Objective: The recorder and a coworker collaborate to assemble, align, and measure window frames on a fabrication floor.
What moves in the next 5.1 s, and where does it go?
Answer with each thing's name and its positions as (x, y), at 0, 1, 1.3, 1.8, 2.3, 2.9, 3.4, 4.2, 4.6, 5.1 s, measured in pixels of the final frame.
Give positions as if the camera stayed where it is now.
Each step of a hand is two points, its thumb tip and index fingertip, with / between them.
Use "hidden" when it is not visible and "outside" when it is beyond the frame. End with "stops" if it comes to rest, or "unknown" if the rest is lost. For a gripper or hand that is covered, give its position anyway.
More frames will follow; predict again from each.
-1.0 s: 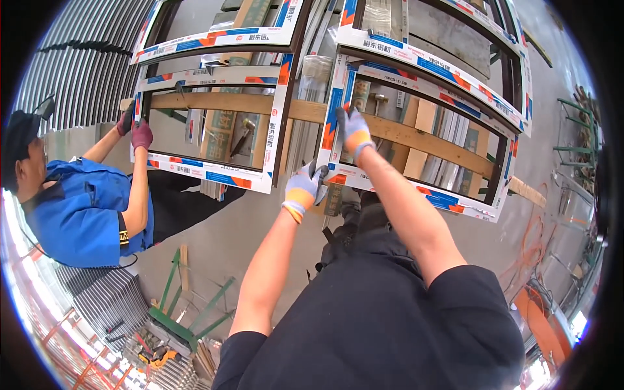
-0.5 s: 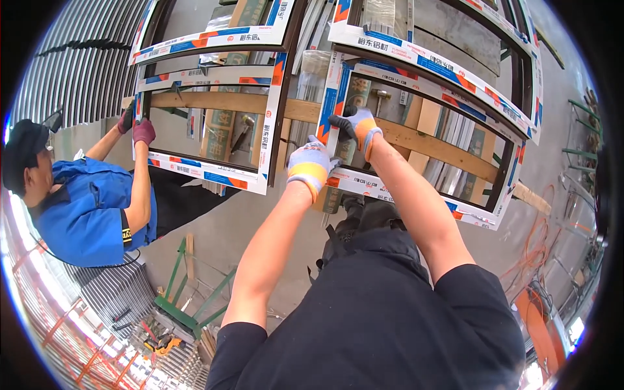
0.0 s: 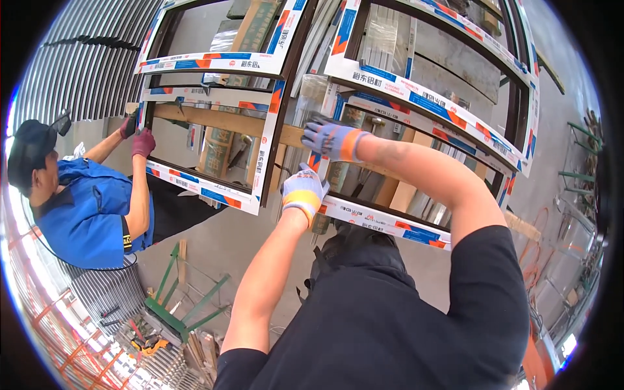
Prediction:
window frame with printed protective film: (409, 168) (399, 173) (389, 166) (396, 169) stops
blue and black tape measure: hidden hidden hidden hidden hidden hidden hidden (347, 304) (339, 294) (339, 283)
left hand: (327, 183)/(298, 164) (329, 181)/(303, 163) (305, 209)/(281, 201) (325, 303)/(323, 307) (371, 310)/(373, 313) (420, 298)/(421, 299) (393, 327)/(391, 325) (353, 311)/(338, 308) (354, 292)/(325, 286) (355, 285)/(329, 274)
right hand: (320, 151)/(309, 141) (328, 151)/(316, 146) (328, 147)/(317, 141) (335, 134)/(324, 129) (332, 137)/(319, 132) (326, 133)/(308, 121) (363, 305)/(356, 299) (353, 307)/(352, 296) (340, 295)/(345, 292) (344, 282)/(339, 274)

